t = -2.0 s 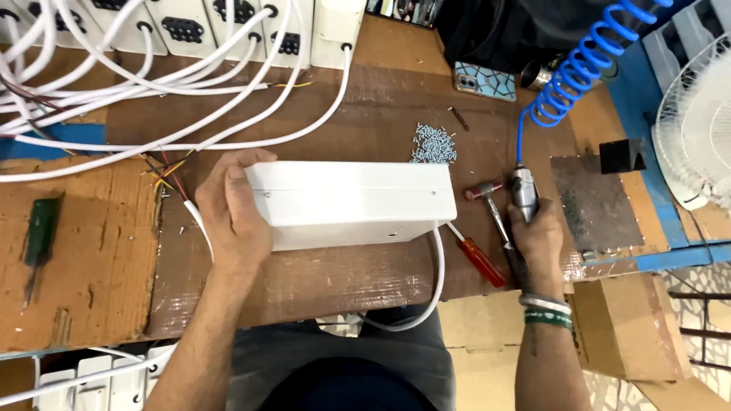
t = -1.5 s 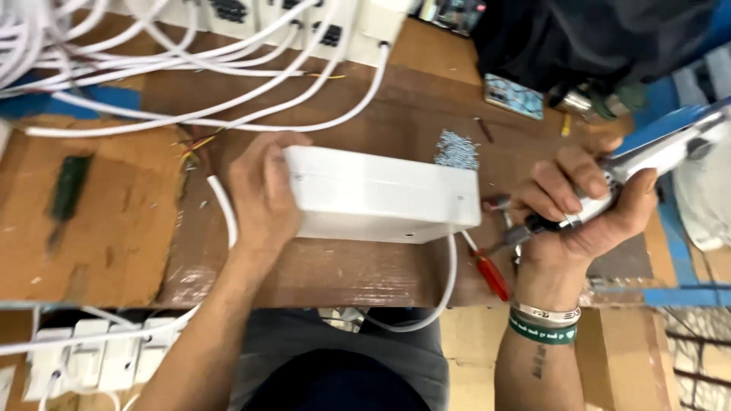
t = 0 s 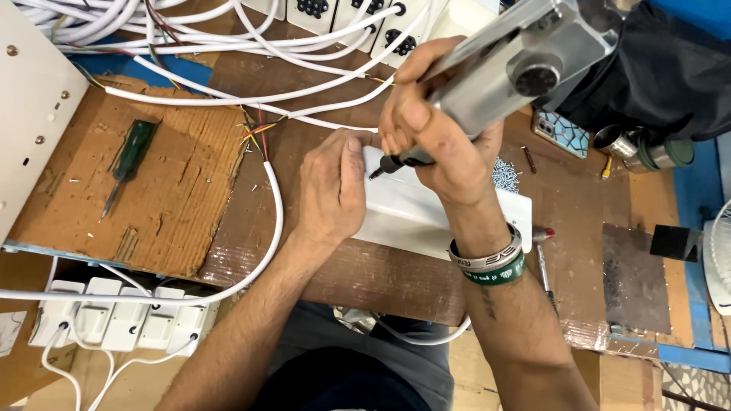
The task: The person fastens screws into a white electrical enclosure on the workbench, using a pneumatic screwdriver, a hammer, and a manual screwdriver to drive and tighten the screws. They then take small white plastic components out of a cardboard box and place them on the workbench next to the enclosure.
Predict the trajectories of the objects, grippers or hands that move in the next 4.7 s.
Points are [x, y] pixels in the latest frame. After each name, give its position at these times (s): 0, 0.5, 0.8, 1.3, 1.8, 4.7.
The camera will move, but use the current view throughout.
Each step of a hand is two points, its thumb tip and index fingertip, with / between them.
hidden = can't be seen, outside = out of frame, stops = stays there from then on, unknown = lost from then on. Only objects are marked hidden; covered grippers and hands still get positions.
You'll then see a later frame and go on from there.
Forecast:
white electrical enclosure: [440, 213] [438, 213] [436, 213] [438, 217] [438, 217] [409, 252]
silver pneumatic screwdriver: [493, 87] [471, 84] [476, 78] [478, 93] [474, 101] [622, 318]
left hand: [352, 140]/[373, 142] [352, 139]/[364, 155] [349, 140]/[365, 151] [351, 141]/[365, 156] [352, 142]/[366, 153] [231, 343]/[227, 346]
right hand: [416, 96]/[416, 70] [372, 145]/[377, 105] [380, 132]/[391, 89] [377, 148]/[382, 101] [378, 150]/[390, 112] [465, 303]/[487, 248]

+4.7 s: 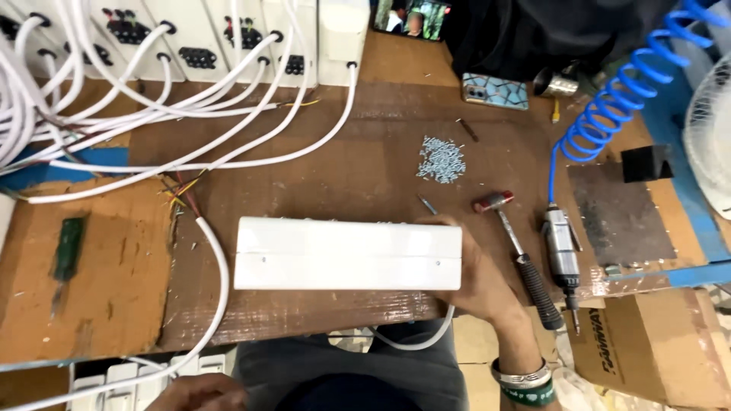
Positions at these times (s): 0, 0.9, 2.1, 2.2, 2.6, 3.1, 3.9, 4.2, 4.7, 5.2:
white electrical enclosure: [348, 255] [347, 303] [357, 228] [355, 226] [347, 228] [355, 226] [345, 230] [344, 233] [348, 227] [344, 226]
red-headed hammer with black grip: [517, 249] [517, 249] [517, 249] [517, 249] [517, 249] [525, 245] [544, 210] [556, 182] [532, 182] [361, 151]
left hand: [234, 388]/[235, 391] [259, 292]/[265, 294] [399, 276]/[373, 181] [396, 273]/[376, 184] [396, 277]/[376, 190] [406, 271]/[373, 190] [418, 280]/[382, 193] [418, 283]/[391, 195] [409, 271]/[379, 190] [382, 267]/[334, 189]
right hand: [418, 286]/[421, 225] [447, 296]/[426, 282] [415, 242]/[435, 193] [409, 239]/[433, 195] [430, 219]/[434, 199] [489, 231]/[501, 211] [539, 233]/[547, 203] [550, 210]/[553, 168] [534, 211]/[523, 173] [383, 181]/[350, 137]

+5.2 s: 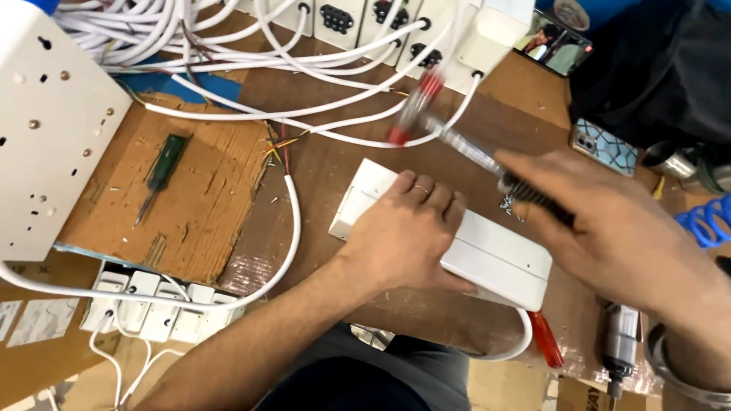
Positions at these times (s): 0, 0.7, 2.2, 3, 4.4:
red-headed hammer with black grip: [497, 171] [434, 143] [369, 114] [397, 117] [593, 329]
left hand: [468, 293]/[447, 198] [468, 298]/[444, 206] [468, 298]/[442, 201] [468, 292]/[443, 201] [473, 306]/[450, 214]
right hand: [521, 214]/[505, 156] [528, 159]/[464, 109] [451, 140]/[411, 99] [465, 152]/[434, 115] [585, 347]/[601, 339]

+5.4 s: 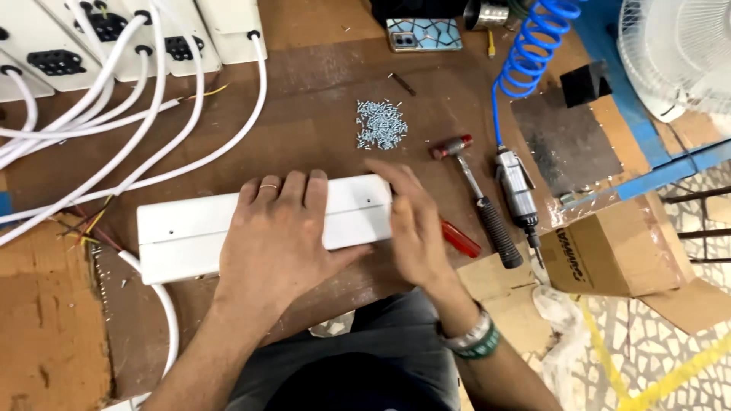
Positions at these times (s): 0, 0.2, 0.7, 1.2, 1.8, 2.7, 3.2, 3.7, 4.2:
left hand: [364, 251]/[313, 180] [361, 253]/[315, 174] [362, 256]/[315, 179] [373, 255]/[318, 179] [372, 254]/[316, 175] [374, 252]/[317, 179] [374, 254]/[316, 176] [370, 252]/[317, 176] [364, 242]/[351, 204]
right hand: [394, 198]/[373, 163] [393, 192]/[368, 170] [403, 186]/[373, 173] [459, 175]/[450, 168] [413, 194]/[417, 178] [501, 195]/[534, 178] [423, 152]/[425, 139] [407, 133]/[412, 126] [390, 224]/[382, 226]

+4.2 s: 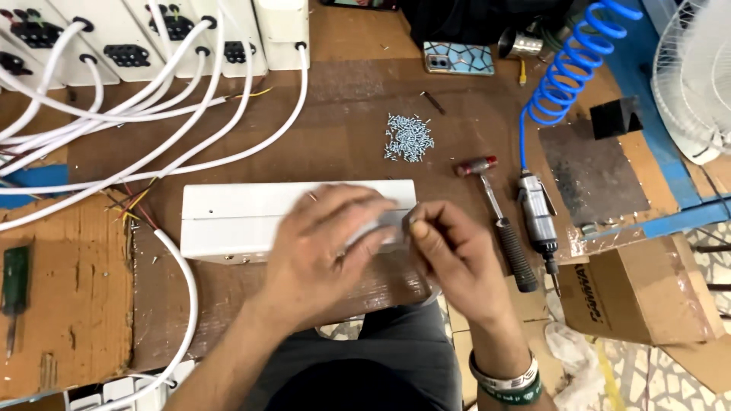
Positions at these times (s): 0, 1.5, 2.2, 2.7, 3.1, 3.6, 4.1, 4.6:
silver pneumatic screwdriver: [538, 218] [600, 157] [568, 147] [527, 129] [488, 117] [476, 117] [476, 138] [475, 131]
small silver screw: hidden [390, 196] [387, 189] [392, 214] [401, 210] [403, 208] hidden hidden
left hand: [395, 238]/[388, 202] [386, 206]/[392, 194] [374, 205]/[381, 193] [398, 220]/[399, 164] [384, 224]/[389, 155] [387, 223]/[388, 160] [421, 262]/[379, 208] [419, 256]/[381, 199]
right hand: [419, 228]/[411, 229] [593, 153]/[558, 138] [581, 127]/[551, 113] [462, 127]/[468, 105] [407, 138]/[426, 108] [397, 145]/[410, 115] [399, 177]/[397, 136] [400, 185]/[398, 157]

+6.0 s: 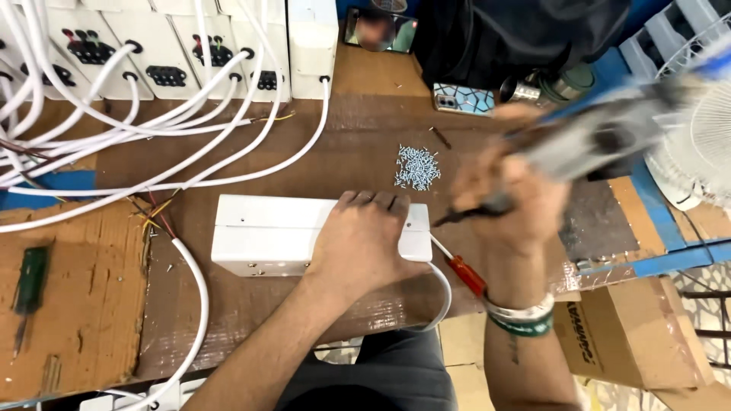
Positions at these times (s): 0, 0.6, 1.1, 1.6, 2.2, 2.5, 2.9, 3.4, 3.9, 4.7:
white electrical enclosure: [321, 235] [321, 243] [318, 238] [318, 231] [336, 238] [335, 237] [338, 236] [336, 240] [345, 232] [307, 236]
silver pneumatic screwdriver: [577, 148] [536, 236] stops
small silver screw: hidden hidden hidden hidden hidden hidden hidden hidden [429, 135] [240, 236]
left hand: [427, 271]/[394, 210] [429, 288]/[402, 209] [324, 273]/[282, 190] [295, 267]/[276, 185] [311, 278]/[283, 204] [310, 274]/[284, 202] [312, 275]/[284, 201] [311, 278]/[283, 203] [318, 262]/[262, 189] [195, 233]/[216, 219]
right hand: [512, 170]/[508, 113] [519, 242]/[550, 230] [516, 250]/[551, 227] [429, 248]/[419, 194] [435, 185]/[437, 176] [416, 168]/[416, 160] [425, 162]/[427, 158] [434, 160]/[441, 154] [433, 140]/[427, 128] [249, 231]/[239, 227]

